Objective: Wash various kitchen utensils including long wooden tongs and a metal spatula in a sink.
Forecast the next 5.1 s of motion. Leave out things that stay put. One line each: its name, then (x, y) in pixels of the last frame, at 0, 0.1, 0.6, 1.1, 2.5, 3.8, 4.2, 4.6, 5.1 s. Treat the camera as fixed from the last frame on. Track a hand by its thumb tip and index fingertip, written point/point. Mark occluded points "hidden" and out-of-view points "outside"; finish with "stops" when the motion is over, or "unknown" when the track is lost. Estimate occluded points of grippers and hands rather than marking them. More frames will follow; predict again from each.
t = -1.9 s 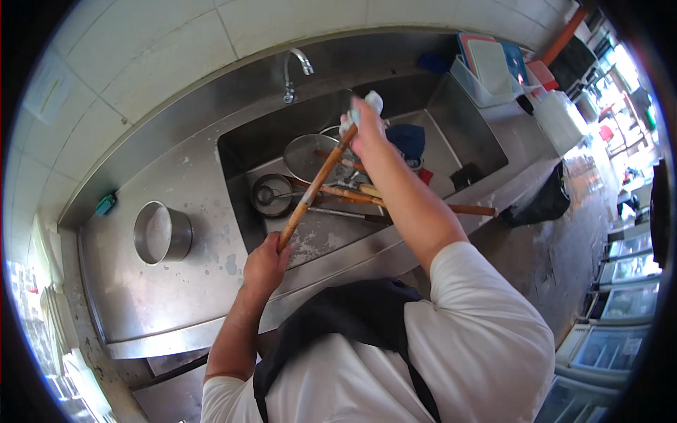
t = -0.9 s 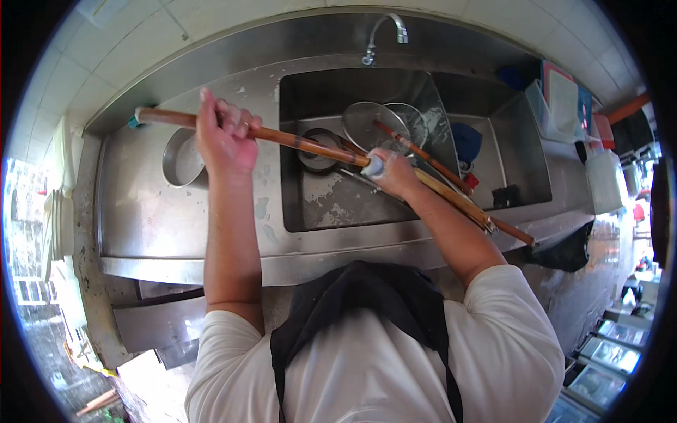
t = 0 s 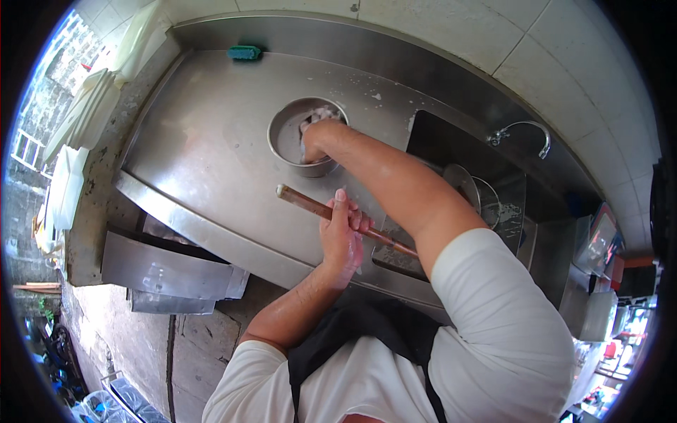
wooden stick with dark bands: (365, 229) (361, 227) (415, 186) (480, 195) (439, 239) (437, 221) (420, 225) (459, 224) (459, 224)
reddish-brown wooden stick: (570, 296) (570, 296) (570, 296) (570, 296) (570, 296) (523, 254) (529, 259) (523, 247) (529, 249)
soapy green sponge cloth: (314, 127) (309, 138) (445, 185) (472, 245) (540, 241) (502, 267) (485, 270) (472, 248) (465, 246)
left hand: (340, 191)/(353, 208) (340, 193)/(354, 210) (385, 129)/(394, 148) (483, 111)/(500, 146) (391, 266)/(381, 270) (427, 238)/(425, 229) (407, 253)/(395, 240) (456, 257)/(450, 265) (464, 272)/(457, 279)
right hand: (317, 144)/(308, 119) (315, 147)/(309, 128) (434, 196)/(439, 169) (467, 249)/(469, 237) (544, 228)/(541, 227) (496, 261)/(498, 258) (485, 257)/(480, 253) (467, 236)/(467, 233) (474, 224)/(468, 227)

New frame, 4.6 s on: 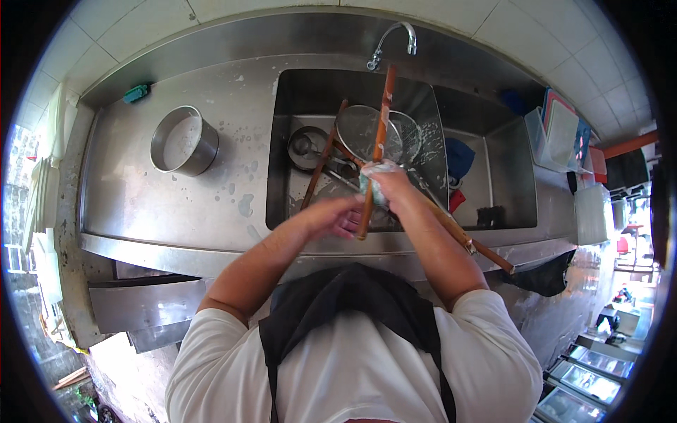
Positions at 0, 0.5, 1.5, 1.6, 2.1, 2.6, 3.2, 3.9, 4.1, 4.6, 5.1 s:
reddish-brown wooden stick: (378, 153) (383, 152) (371, 170) (367, 167) (380, 129) (373, 155) (374, 164) (298, 99) (267, 109) (302, 84) (382, 116)
soapy green sponge cloth: (377, 181) (360, 181) (439, 123) (420, 125) (338, 172) (458, 105) (426, 128) (342, 146) (354, 179) (345, 168) (375, 133)
left hand: (355, 196)/(360, 206) (361, 208)/(358, 218) (282, 222)/(291, 244) (295, 215)/(304, 235) (326, 187)/(331, 204) (290, 218)/(278, 218) (313, 209)/(311, 229) (282, 44)/(312, 59) (186, 38)/(234, 51) (279, 55)/(306, 64) (353, 150)/(343, 154)
right hand: (363, 170)/(366, 167) (359, 155)/(357, 160) (458, 101)/(448, 107) (445, 105)/(428, 108) (347, 158)/(330, 153) (467, 79)/(464, 87) (435, 100)/(435, 108) (330, 152)/(342, 135) (337, 187)/(344, 170) (327, 177)/(338, 163) (367, 129)/(367, 124)

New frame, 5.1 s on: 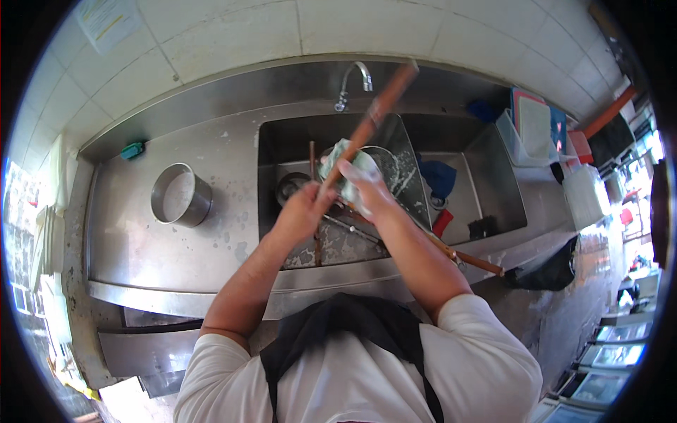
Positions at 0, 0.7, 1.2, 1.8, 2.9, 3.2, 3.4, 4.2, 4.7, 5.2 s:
wooden stick with dark bands: (314, 174) (314, 174) (314, 174) (314, 174) (317, 199) (355, 163) (380, 164) (429, 158) (420, 153) (310, 88)
reddish-brown wooden stick: (349, 153) (341, 208) (297, 219) (296, 226) (300, 196) (345, 175) (376, 174) (427, 151) (424, 151) (310, 86)
soapy green sponge cloth: (349, 169) (358, 190) (374, 151) (179, 191) stops
left hand: (329, 188)/(323, 193) (331, 227)/(332, 244) (294, 245)/(291, 252) (304, 231)/(302, 236) (307, 211)/(309, 215) (362, 212)/(362, 209) (339, 137)/(350, 142) (333, 120)/(323, 105) (379, 108)/(387, 106) (351, 93)/(354, 96)
right hand: (339, 167)/(339, 163) (358, 157)/(360, 162) (362, 137)/(365, 137) (211, 157)/(222, 150) (313, 209)/(313, 210) (366, 200)/(364, 185) (408, 204)/(396, 186) (472, 190)/(472, 175) (469, 196)/(468, 181) (366, 123)/(369, 113)

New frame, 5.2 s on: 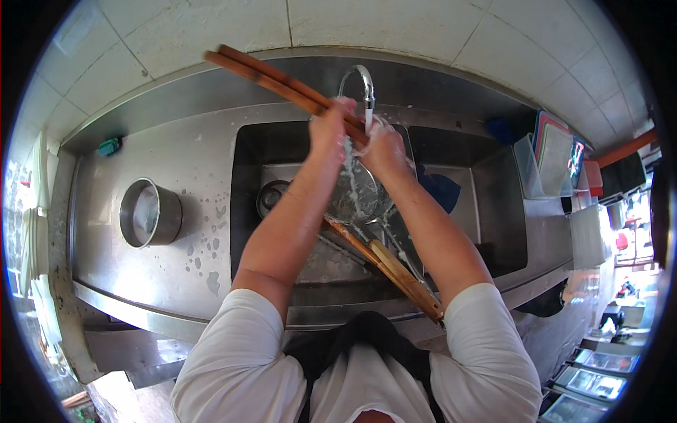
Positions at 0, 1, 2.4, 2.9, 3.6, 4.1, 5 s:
wooden stick with dark bands: (294, 96) (429, 184) (423, 189) (333, 104) (303, 86) (281, 76) (417, 172)
reddish-brown wooden stick: (299, 88) (434, 176) (427, 184) (338, 95) (296, 102) (283, 81) (424, 166)
left hand: (350, 103)/(354, 104) (362, 108)/(374, 111) (347, 110)/(369, 116) (380, 126)/(380, 120) (377, 123)/(367, 118) (347, 105)/(334, 93) (359, 102)/(370, 107)
right hand: (366, 140)/(370, 126) (482, 239)/(487, 232) (473, 242)/(476, 235) (392, 170)/(395, 158) (371, 154)/(376, 139) (349, 131)/(352, 117) (467, 219)/(470, 213)

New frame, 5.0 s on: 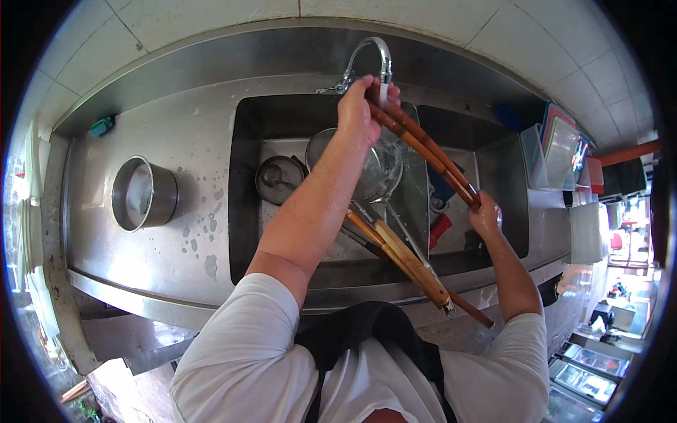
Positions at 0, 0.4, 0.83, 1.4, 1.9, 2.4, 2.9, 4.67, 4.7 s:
wooden stick with dark bands: (425, 151) (311, 61) (319, 89) (432, 162) (304, 55) (305, 61) (335, 95) (500, 230) (506, 233)
reddish-brown wooden stick: (431, 145) (317, 55) (321, 82) (437, 155) (311, 45) (316, 53) (337, 93) (495, 234) (501, 237)
chrome faucet handle: (330, 90) (330, 90) (330, 90) (330, 90) (330, 90) (330, 90) (330, 90) (345, 87) (349, 89)
left hand: (366, 75)/(377, 81) (368, 85)/(365, 84) (384, 101)/(385, 102) (388, 86)/(388, 87) (341, 55)/(339, 56) (368, 94)/(348, 77) (374, 97)/(372, 96) (352, 63)/(341, 69) (354, 65)/(344, 69)
right hand: (471, 201)/(475, 196) (358, 109)/(365, 95) (390, 131)/(393, 116) (468, 209)/(474, 201) (344, 124)/(357, 108) (359, 132)/(363, 123) (414, 150)/(416, 136) (530, 299)/(538, 287) (531, 309)/(541, 297)

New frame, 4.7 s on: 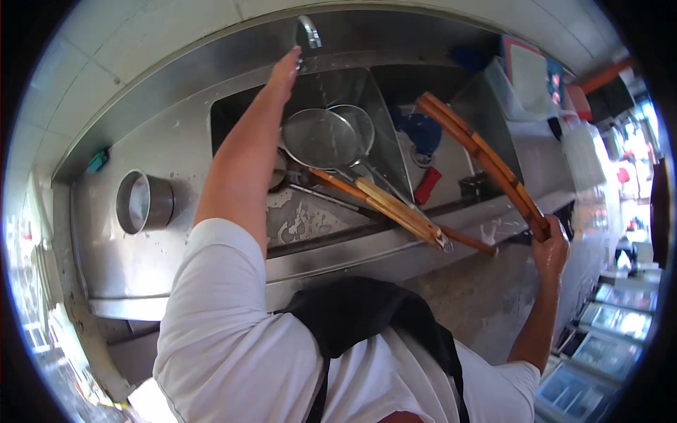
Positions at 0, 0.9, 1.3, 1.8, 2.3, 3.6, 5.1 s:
wooden stick with dark bands: (490, 160) outside outside outside outside hidden hidden
reddish-brown wooden stick: (486, 165) outside outside outside outside hidden hidden
left hand: (299, 44)/(296, 52) (384, 387)/(388, 378) (364, 368)/(361, 362) (422, 403)/(420, 399) (441, 410)/(439, 411) outside/(369, 420) (295, 228)/(307, 218)
right hand: (540, 232)/(546, 218) outside outside outside outside (453, 421)/(455, 419) (394, 215)/(394, 205)

